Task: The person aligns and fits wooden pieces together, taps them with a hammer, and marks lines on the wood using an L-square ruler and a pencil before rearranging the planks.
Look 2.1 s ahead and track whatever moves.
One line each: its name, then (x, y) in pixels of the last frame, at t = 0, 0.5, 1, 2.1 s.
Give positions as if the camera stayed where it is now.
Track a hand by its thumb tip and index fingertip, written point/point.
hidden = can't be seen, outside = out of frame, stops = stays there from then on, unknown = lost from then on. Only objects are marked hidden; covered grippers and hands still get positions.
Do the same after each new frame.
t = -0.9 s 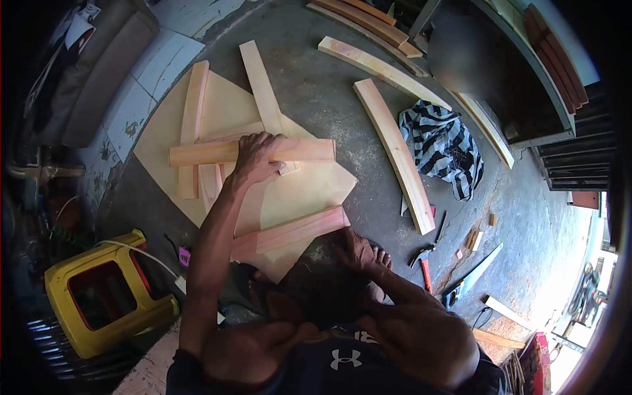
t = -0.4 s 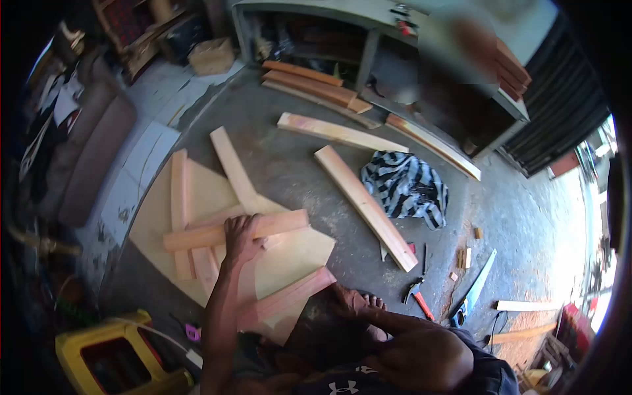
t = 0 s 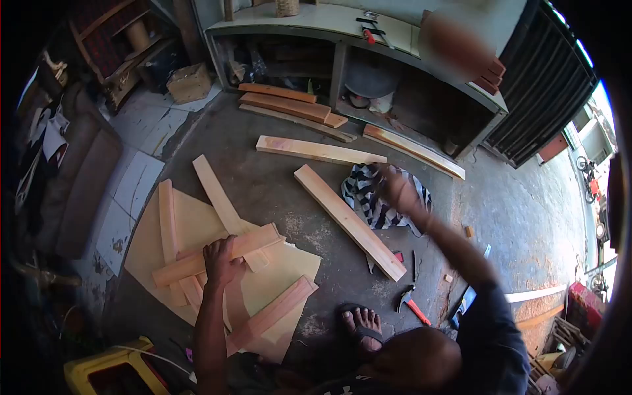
wide dark brown wooden board: (457, 44) (434, 45) (433, 42) (458, 75)
left hand: (239, 260)/(233, 238) (254, 231)/(220, 222) (233, 211)/(211, 201) (194, 258)/(183, 247)
right hand: (378, 188)/(373, 168) (399, 164)/(398, 144) (351, 316)/(359, 310) (509, 136)/(506, 126)

